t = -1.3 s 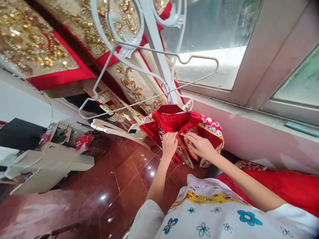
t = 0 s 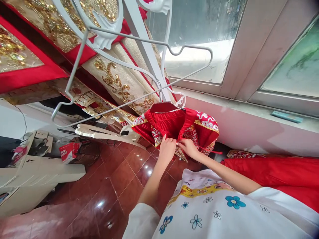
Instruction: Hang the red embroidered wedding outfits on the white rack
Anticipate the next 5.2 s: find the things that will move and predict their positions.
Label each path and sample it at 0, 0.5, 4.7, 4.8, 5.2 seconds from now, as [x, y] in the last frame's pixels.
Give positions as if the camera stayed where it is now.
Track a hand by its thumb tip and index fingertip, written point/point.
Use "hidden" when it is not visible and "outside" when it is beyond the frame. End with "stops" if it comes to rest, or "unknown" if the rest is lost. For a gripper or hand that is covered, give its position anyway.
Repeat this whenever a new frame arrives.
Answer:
white wire hanger: [130, 70] [130, 70] [130, 70] [130, 70] [136, 55]
red and black hanger: [163, 107] [163, 107] [172, 115] [180, 123] [195, 148]
left hand: [175, 142]/[175, 144] [160, 144]/[163, 145] [140, 100]/[144, 102] [146, 109]/[149, 112] [129, 154]/[124, 151]
right hand: [178, 143]/[177, 145] [189, 157]/[190, 161] unknown

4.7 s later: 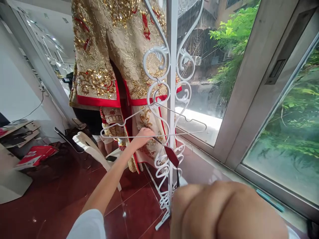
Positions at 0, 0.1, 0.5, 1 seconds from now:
white wire hanger: [156, 121] [156, 121] [166, 115] [229, 89]
red and black hanger: [171, 156] [176, 165] [185, 187] [150, 105]
left hand: [153, 135]/[155, 137] [155, 143]/[156, 147] [140, 170]/[137, 167] [110, 116]/[107, 118]

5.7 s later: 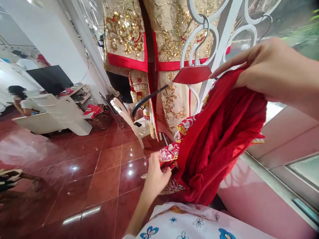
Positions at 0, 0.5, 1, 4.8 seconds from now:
red skirt with embroidered panels: [214, 143] [226, 142] [214, 169] hidden
left hand: [167, 165]/[166, 156] [195, 184]/[186, 174] [151, 145]/[153, 143] unknown
right hand: [222, 77]/[219, 73] [262, 72]/[233, 65] [263, 121]/[258, 115] unknown

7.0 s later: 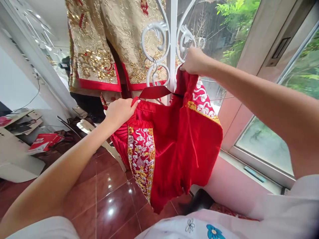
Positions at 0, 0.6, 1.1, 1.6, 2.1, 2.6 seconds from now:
red skirt with embroidered panels: [167, 146] [155, 147] [153, 146] [158, 147] [163, 146] [160, 145]
left hand: [139, 102]/[131, 107] [103, 88]/[110, 103] [130, 98]/[123, 103] [116, 131]/[116, 121] [132, 146]/[132, 148] [140, 102]/[138, 103]
right hand: [181, 70]/[185, 70] [182, 91]/[184, 96] [175, 103]/[180, 106] [171, 97]/[171, 100] [178, 97]/[177, 96] [185, 96]/[184, 102]

